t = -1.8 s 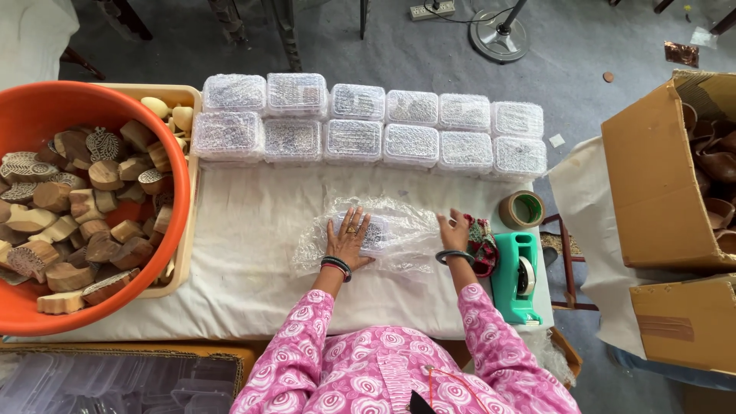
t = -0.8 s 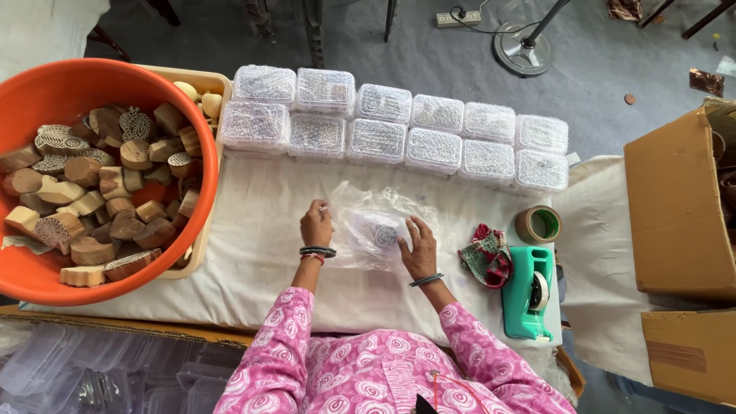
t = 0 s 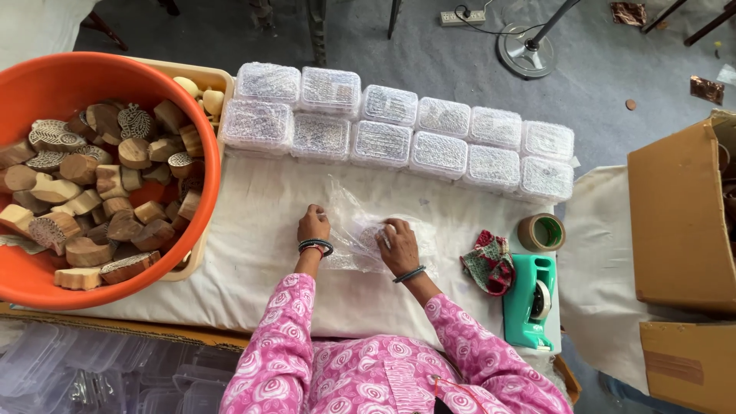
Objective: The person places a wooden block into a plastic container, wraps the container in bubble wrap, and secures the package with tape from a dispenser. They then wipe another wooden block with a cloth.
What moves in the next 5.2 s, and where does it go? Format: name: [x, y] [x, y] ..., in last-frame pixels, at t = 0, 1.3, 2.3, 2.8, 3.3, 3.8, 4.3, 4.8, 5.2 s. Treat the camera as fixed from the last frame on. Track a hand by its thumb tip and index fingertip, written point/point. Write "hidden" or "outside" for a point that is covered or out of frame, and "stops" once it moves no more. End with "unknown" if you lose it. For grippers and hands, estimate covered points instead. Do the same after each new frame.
clear plastic container with wooden block: [378, 236] [388, 232] [376, 227] [378, 225] [386, 234] [384, 233] [393, 250] stops
bubble wrap sheet: [375, 232] [375, 235] [376, 229] [379, 225] [375, 234] [380, 228] [392, 251] [388, 244] [385, 252]
left hand: [321, 215]/[320, 209] [377, 221]/[375, 203] [362, 202]/[358, 191] [369, 193]/[367, 193] [378, 260]/[384, 209] [364, 255]/[371, 200] [374, 230]/[369, 221] [343, 245]/[328, 235] [369, 280]/[377, 259]
right hand: [377, 236]/[382, 222] [417, 227]/[425, 212] [390, 225]/[392, 209] [392, 227]/[396, 205] [401, 225]/[404, 209] [391, 264]/[407, 211] [423, 234]/[425, 241] [415, 266]/[435, 232] [444, 263]/[438, 259]

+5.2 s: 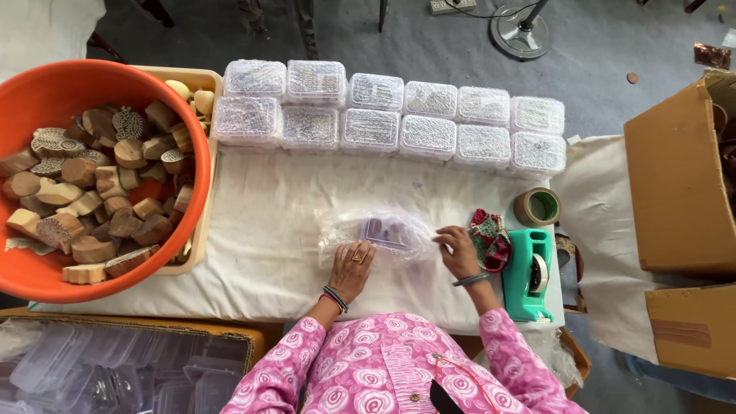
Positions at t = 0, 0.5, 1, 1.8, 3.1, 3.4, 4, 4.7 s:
bubble wrap sheet: [382, 237] [382, 230] [375, 219] [375, 221] [374, 232] [366, 231] [369, 230] [382, 232]
left hand: [369, 266]/[374, 244] [376, 249]/[376, 245] [352, 223]/[354, 220] [389, 266]/[391, 240] [382, 268]/[390, 245] [386, 266]/[392, 242] [380, 262]/[393, 238] [372, 252]/[393, 234]
right hand: [441, 244]/[435, 241] [394, 274]/[400, 243] [397, 231]/[404, 232] [400, 220]/[401, 196] [402, 259]/[399, 253] [379, 226]/[378, 213] [389, 232]/[380, 224] [416, 251]/[424, 231]

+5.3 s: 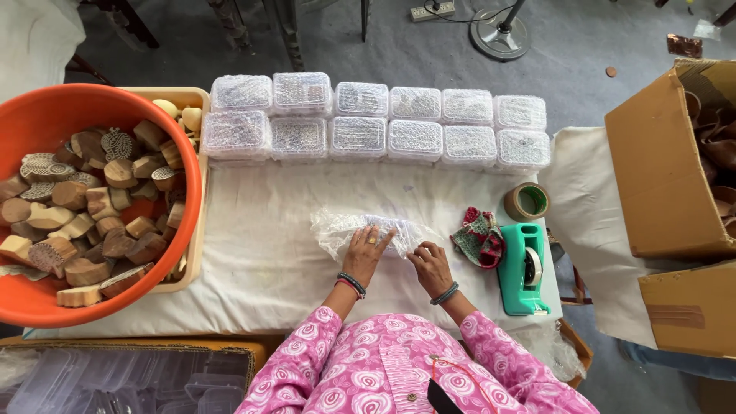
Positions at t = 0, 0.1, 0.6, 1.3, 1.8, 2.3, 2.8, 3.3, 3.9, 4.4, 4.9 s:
right hand: [415, 261]/[407, 253] [416, 261]/[407, 252] [405, 268]/[400, 247] [418, 282]/[416, 254] [536, 286]/[536, 285] [404, 254]/[401, 239] [408, 260]/[405, 244] [402, 259]/[405, 244] [541, 295]/[543, 296] [536, 295]/[537, 297] [539, 317]/[539, 320]

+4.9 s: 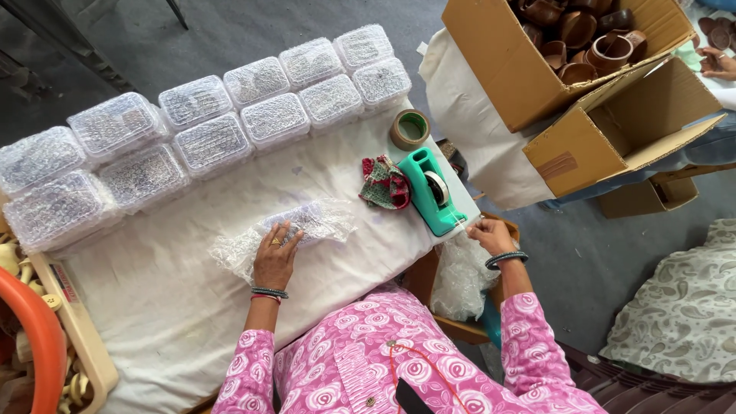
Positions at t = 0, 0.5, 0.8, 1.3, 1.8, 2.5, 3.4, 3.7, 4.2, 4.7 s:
clear plastic container with wooden block: [293, 224] [292, 226] [298, 229] [295, 228] [296, 228] [291, 234] stops
strip of clear tape: [463, 227] [472, 241] [362, 229] [300, 222] [299, 226] hidden hidden hidden hidden hidden
left hand: [296, 248]/[302, 231] [294, 245]/[300, 233] [299, 246]/[306, 232] [294, 246]/[305, 230] [294, 244]/[305, 230] [295, 255]/[291, 241] [243, 245]/[244, 248] [223, 281]/[220, 272] [263, 244]/[238, 246] [241, 247]/[235, 248]
right hand: [467, 229]/[468, 231] [474, 247]/[478, 247] [367, 228]/[368, 230] [301, 221]/[306, 218] [299, 223]/[320, 218] [297, 241]/[286, 231] [268, 264]/[262, 245] [266, 249]/[268, 245] [265, 248]/[269, 244] [268, 251]/[259, 237]

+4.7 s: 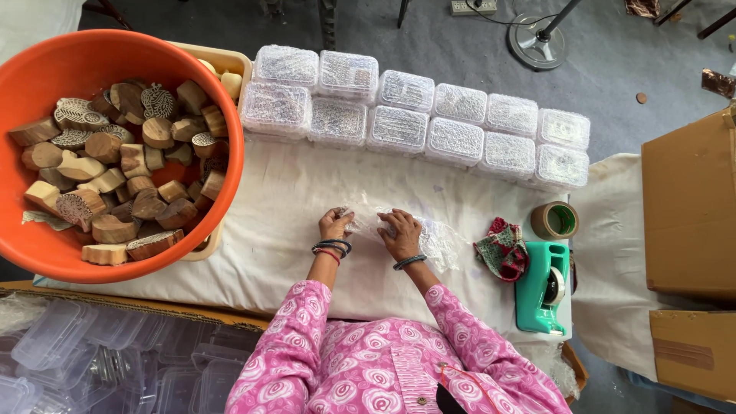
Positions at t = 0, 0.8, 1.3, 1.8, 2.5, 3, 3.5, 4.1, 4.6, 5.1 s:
left hand: [353, 212]/[347, 210] [362, 222]/[335, 205] [362, 218]/[360, 207] [381, 224]/[382, 211] [421, 268]/[416, 233] [388, 240]/[390, 221] [390, 240]/[392, 218] [398, 238]/[396, 216] [399, 239]/[394, 214] [402, 238]/[404, 214]
right hand: [378, 230]/[379, 215] [374, 249]/[368, 227] [378, 240]/[376, 224] [408, 242]/[413, 227] [404, 229]/[408, 221] [407, 225]/[412, 228] [403, 231]/[406, 228] [412, 240]/[416, 224] [403, 226]/[407, 226] [415, 225]/[422, 221]

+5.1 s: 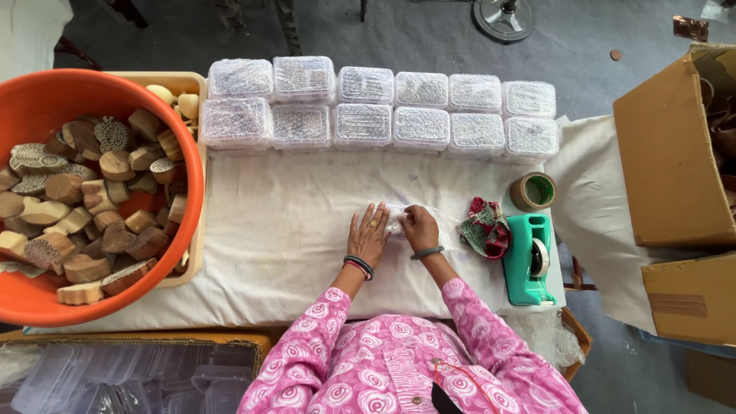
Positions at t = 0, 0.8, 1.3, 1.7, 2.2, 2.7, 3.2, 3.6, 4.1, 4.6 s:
bubble wrap sheet: [391, 222] [404, 222] [412, 224] [410, 225] [404, 226] [406, 225] [405, 223] stops
left hand: [389, 232]/[388, 208] [395, 233]/[397, 211] [405, 236]/[400, 211] [409, 235]/[404, 209] [409, 236]/[404, 210] [409, 236]/[405, 211] [409, 236]/[405, 210] [406, 238]/[415, 215] stops
right hand: [400, 217]/[407, 212] [415, 233]/[415, 220] [420, 260]/[416, 237] [448, 235]/[454, 223] [425, 227]/[423, 211] [429, 241]/[430, 237] [424, 235]/[445, 207] [426, 234]/[429, 209] [437, 236]/[450, 217] [431, 225]/[437, 216]

